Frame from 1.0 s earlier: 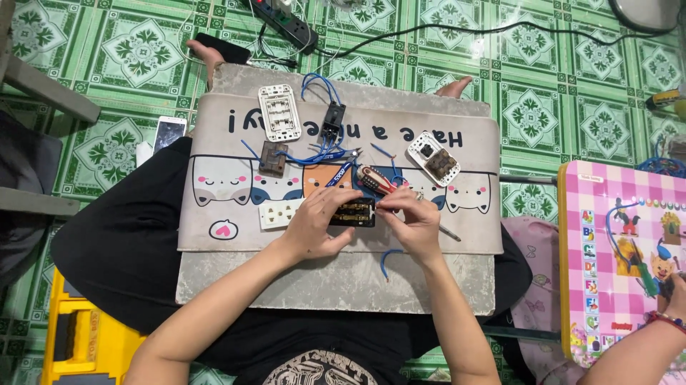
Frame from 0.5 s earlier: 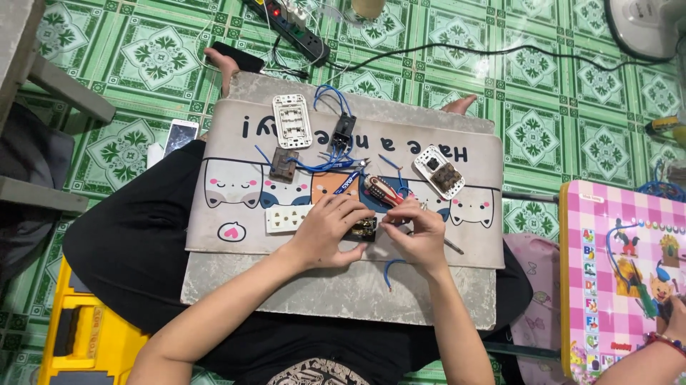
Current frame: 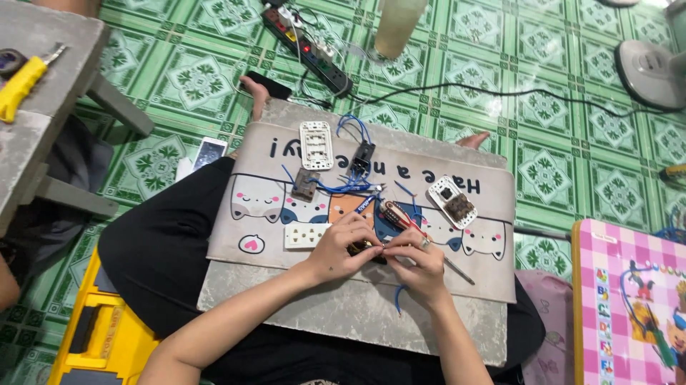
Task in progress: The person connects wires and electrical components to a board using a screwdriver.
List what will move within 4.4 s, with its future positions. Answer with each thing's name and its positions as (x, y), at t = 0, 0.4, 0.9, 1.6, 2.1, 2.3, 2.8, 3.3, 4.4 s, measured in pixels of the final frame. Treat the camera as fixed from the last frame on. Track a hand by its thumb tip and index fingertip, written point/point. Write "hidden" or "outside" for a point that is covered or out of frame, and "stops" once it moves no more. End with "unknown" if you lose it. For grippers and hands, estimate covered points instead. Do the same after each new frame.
black socket block with brass terminals: (364, 249) (366, 252) (369, 257) (372, 241) (374, 238) (375, 238) (374, 239) (374, 243) (366, 250)
left hand: (382, 249)/(380, 248) (380, 244)/(379, 246) (379, 248)/(373, 252) (384, 256)/(386, 227) (382, 249)/(388, 224) (384, 250)/(389, 226) (383, 251)/(388, 227) (382, 256)/(387, 231) (379, 260)/(383, 237)
right hand: (380, 250)/(381, 253) (381, 246)/(382, 249) (382, 248)/(376, 248) (406, 227)/(402, 222) (406, 231)/(397, 233) (403, 233)/(397, 231) (401, 235)/(399, 229) (398, 237)/(392, 232) (390, 242)/(392, 243)

